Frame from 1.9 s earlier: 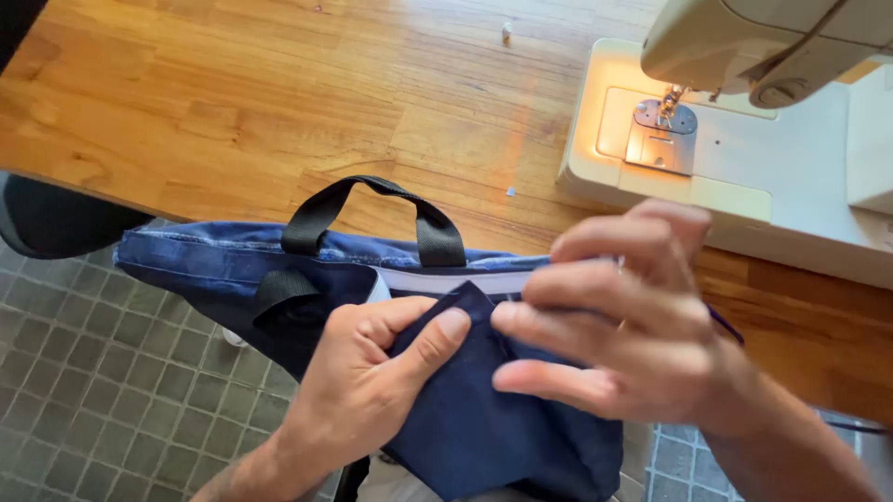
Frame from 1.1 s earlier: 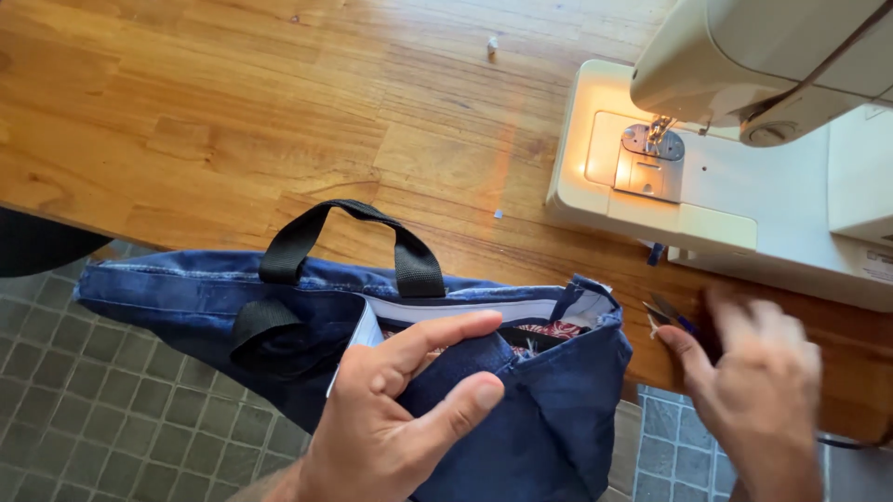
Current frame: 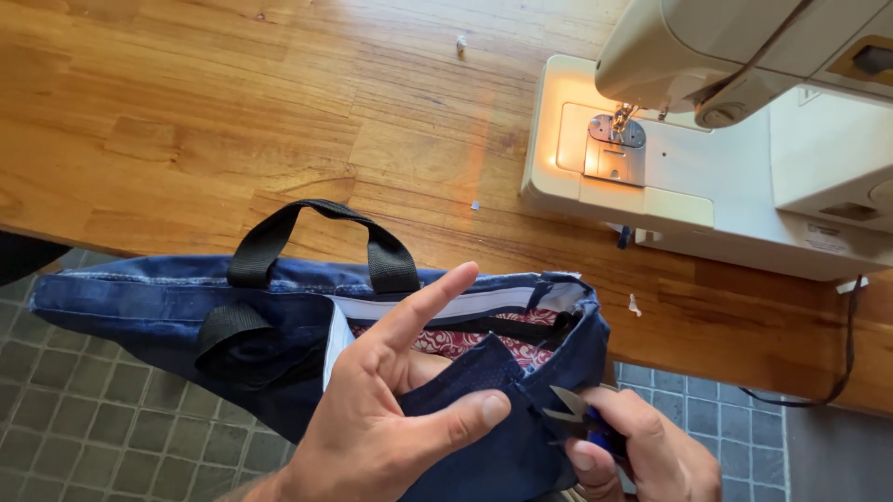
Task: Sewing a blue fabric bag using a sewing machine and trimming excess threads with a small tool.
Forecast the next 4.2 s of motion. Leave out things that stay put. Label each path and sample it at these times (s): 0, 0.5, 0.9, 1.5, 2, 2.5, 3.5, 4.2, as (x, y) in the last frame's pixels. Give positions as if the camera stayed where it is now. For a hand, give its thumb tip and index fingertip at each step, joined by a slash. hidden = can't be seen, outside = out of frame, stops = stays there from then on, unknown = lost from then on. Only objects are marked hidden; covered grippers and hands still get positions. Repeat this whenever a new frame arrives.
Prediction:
navy blue fabric bag with black handles: (349, 363) (347, 372) (340, 375) (312, 392) (318, 381) (324, 374) (352, 380) (398, 381)
blue-handled thread snips: (589, 423) (598, 430) (585, 436) (573, 407) (632, 319) (561, 412) (635, 377) (711, 394)
left hand: (496, 402)/(472, 267) (509, 404)/(490, 276) (492, 367)/(493, 399) (464, 331)/(510, 322) (487, 329)/(464, 373) (492, 328)/(459, 383) (524, 362)/(523, 368) (545, 376)/(508, 399)
right hand: (587, 433)/(574, 392) (578, 426)/(572, 401) (569, 428)/(579, 404) (543, 368)/(533, 360) (609, 337)/(634, 281) (566, 409)/(594, 374) (560, 372)/(564, 373) (664, 406)/(621, 366)

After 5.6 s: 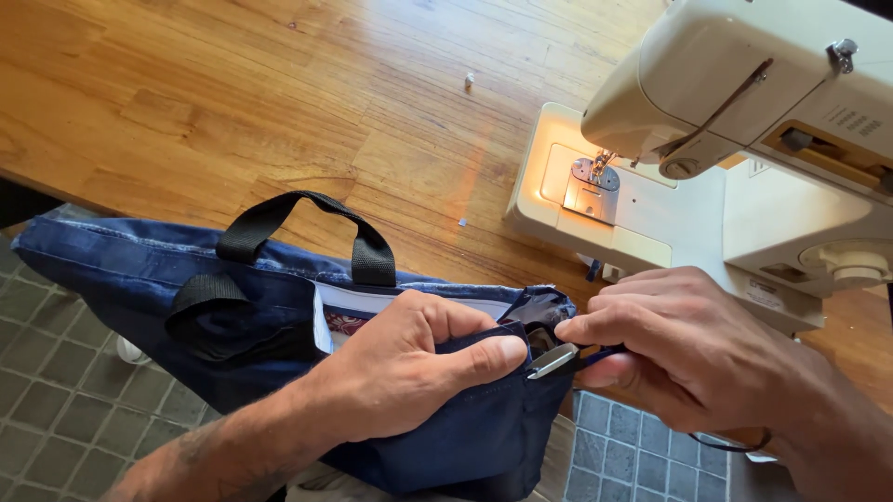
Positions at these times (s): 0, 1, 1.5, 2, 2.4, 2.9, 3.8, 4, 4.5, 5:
navy blue fabric bag with black handles: (314, 349) (317, 355) (322, 352) (349, 345) (381, 349) (392, 354) (459, 353) (413, 355) (447, 309) (467, 288)
blue-handled thread snips: (583, 356) (584, 362) (616, 349) (622, 359) (616, 358) (616, 360) (651, 328) (632, 373) (643, 399) (658, 379)
left hand: (523, 344)/(500, 387) (528, 352)/(507, 394) (524, 342)/(515, 383) (545, 401)/(522, 398) (542, 402)/(538, 379) (548, 407)/(546, 380) (530, 281)/(515, 357) (533, 333)/(545, 299) (557, 243)/(563, 253) (588, 295)/(600, 260)
right hand: (589, 373)/(568, 343) (586, 377)/(579, 364) (619, 362)/(583, 328) (627, 381)/(604, 355) (616, 371)/(601, 368) (617, 376)/(607, 370) (604, 325)/(595, 321) (569, 397)/(583, 340) (597, 353)/(606, 330) (632, 338)/(606, 334)

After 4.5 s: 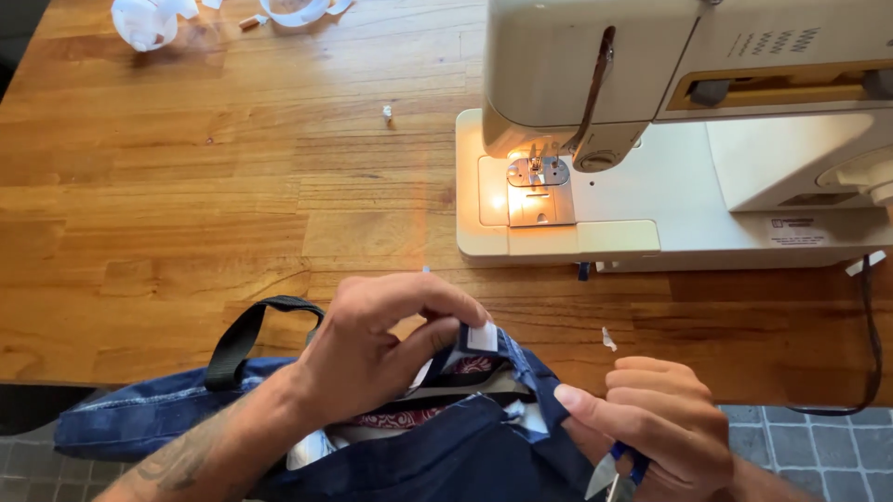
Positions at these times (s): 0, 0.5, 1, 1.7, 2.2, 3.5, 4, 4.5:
navy blue fabric bag with black handles: (356, 446) (370, 415) (381, 421) (381, 414) (369, 409) (403, 396) (368, 397) (378, 389)
blue-handled thread snips: (621, 467) (636, 432) (653, 396) (655, 401) (666, 438) (646, 348) (615, 331) (634, 328)
left hand: (463, 318)/(478, 322) (515, 367)/(521, 315) (514, 318)/(521, 334) (510, 320)/(512, 315) (533, 378)/(528, 366) (540, 319)/(491, 352) (542, 311)/(525, 326) (544, 301)/(522, 321)
right hand: (559, 417)/(560, 388) (592, 390)/(571, 383) (599, 390)/(589, 379) (600, 393)/(595, 387) (606, 395)/(592, 387) (583, 377)/(577, 357) (566, 358)/(578, 379) (590, 346)/(583, 362)

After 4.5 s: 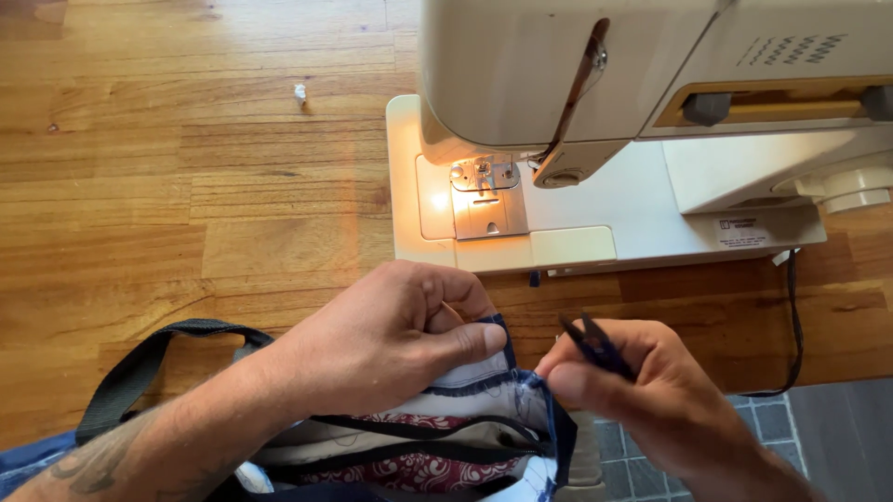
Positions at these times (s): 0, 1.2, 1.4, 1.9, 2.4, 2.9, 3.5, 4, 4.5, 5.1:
navy blue fabric bag with black handles: (314, 460) (394, 438) (360, 466) outside outside outside outside (275, 495) (260, 492) (277, 325)
blue-handled thread snips: (600, 350) (540, 324) (559, 360) (578, 381) (569, 316) (566, 303) (563, 462) (547, 430) (541, 399) (518, 257)
left hand: (507, 335)/(483, 361) (500, 304)/(499, 302) (507, 336)/(503, 340) (484, 397)/(485, 396) (485, 376)/(474, 392) (490, 320)/(471, 348) (491, 328)/(479, 364) (264, 451)/(248, 413) (210, 414)/(209, 393) (245, 219)/(236, 220)
right hand: (556, 375)/(547, 388) (486, 356)/(520, 363) (512, 424)/(517, 394) (517, 407)/(528, 428) (510, 361)/(517, 355) (506, 335)/(511, 336) (533, 394)/(510, 374) (522, 364)/(504, 350) (517, 346)/(497, 320) (546, 240)/(500, 219)

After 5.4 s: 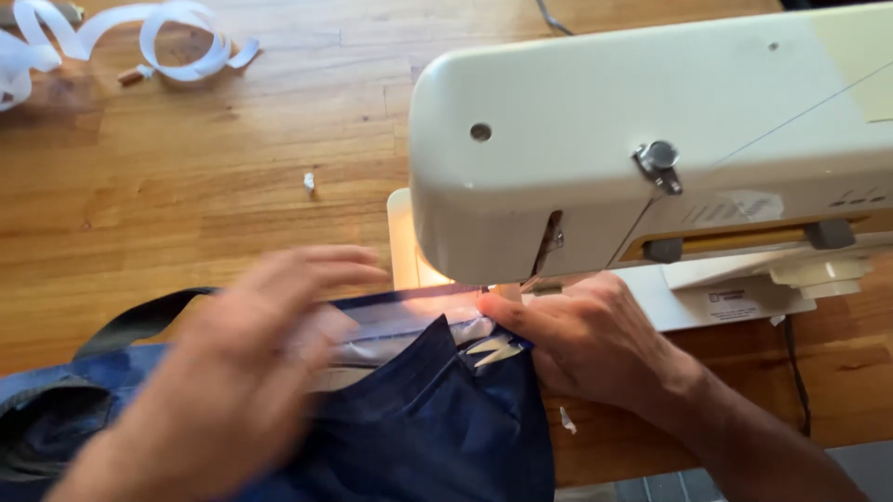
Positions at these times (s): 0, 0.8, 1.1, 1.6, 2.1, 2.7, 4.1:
navy blue fabric bag with black handles: (314, 418) (290, 431) (289, 436) (323, 443) (335, 451) (314, 454) (305, 453)
blue-handled thread snips: (502, 346) (509, 338) (552, 335) (531, 282) (535, 277) (533, 288) (483, 372)
left hand: (349, 335)/(378, 285) (438, 361)/(472, 297) (434, 350)/(471, 321) (457, 264)/(431, 281) (461, 259)/(422, 287) (441, 275)/(433, 270) (388, 317)/(437, 306)
right hand: (545, 339)/(475, 309) (559, 336)/(472, 298) (561, 340)/(496, 322) (552, 305)/(543, 323) (524, 277)/(522, 291) (521, 276)/(519, 277) (462, 326)/(470, 326)

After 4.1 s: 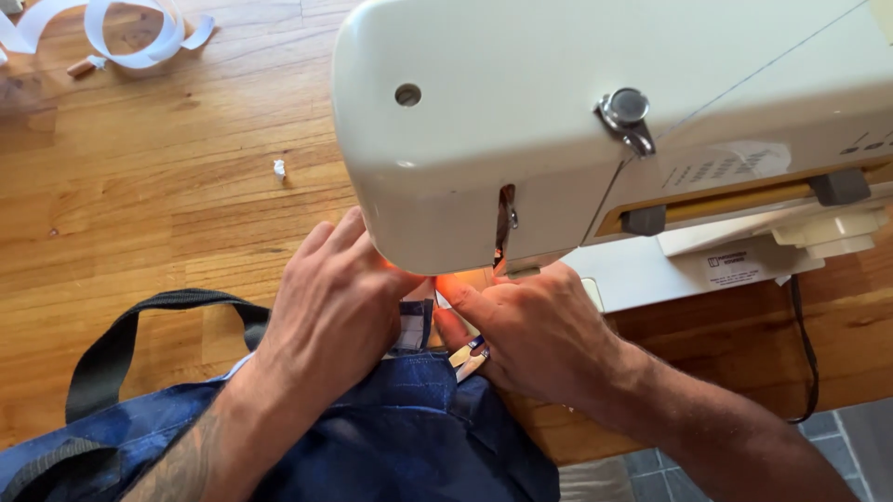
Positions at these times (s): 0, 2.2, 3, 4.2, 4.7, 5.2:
navy blue fabric bag with black handles: (307, 439) (301, 460) (301, 460) (304, 444) (323, 432) (328, 422)
blue-handled thread snips: (473, 354) (529, 227) (554, 246) (506, 470) (518, 409) (510, 403)
left hand: (369, 302)/(420, 286) (443, 226)/(440, 209) (370, 231)/(372, 229) (391, 310)/(337, 328) (431, 275)/(386, 290) (414, 268)/(403, 280)
right hand: (448, 307)/(456, 306) (531, 248)/(516, 156) (553, 236)/(536, 175) (462, 426)/(473, 379) (557, 410)/(517, 368) (519, 370)/(493, 346)

